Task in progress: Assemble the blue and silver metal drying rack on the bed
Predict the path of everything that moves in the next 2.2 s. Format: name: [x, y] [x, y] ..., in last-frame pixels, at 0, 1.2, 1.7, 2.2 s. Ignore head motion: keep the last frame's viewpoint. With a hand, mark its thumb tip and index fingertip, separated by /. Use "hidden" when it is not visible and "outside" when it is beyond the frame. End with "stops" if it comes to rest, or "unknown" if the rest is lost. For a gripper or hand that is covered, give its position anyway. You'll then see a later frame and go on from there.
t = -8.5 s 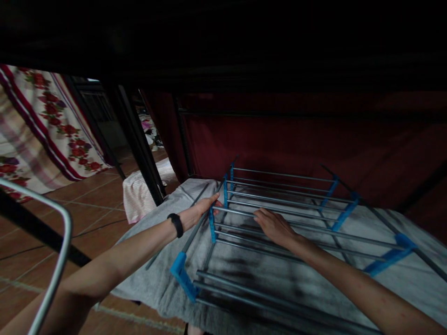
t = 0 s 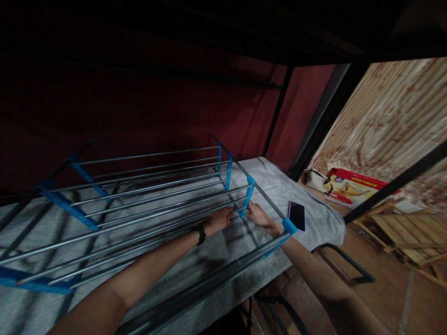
blue and silver metal drying rack: [161, 214] [177, 225] [165, 225] [163, 222]
left hand: [233, 214]/[238, 212] [232, 221]/[237, 217] [222, 221]/[229, 215] [209, 219]/[213, 210]
right hand: [246, 212]/[241, 207] [246, 214]/[246, 213] [245, 218]/[243, 214] [245, 218]/[246, 219]

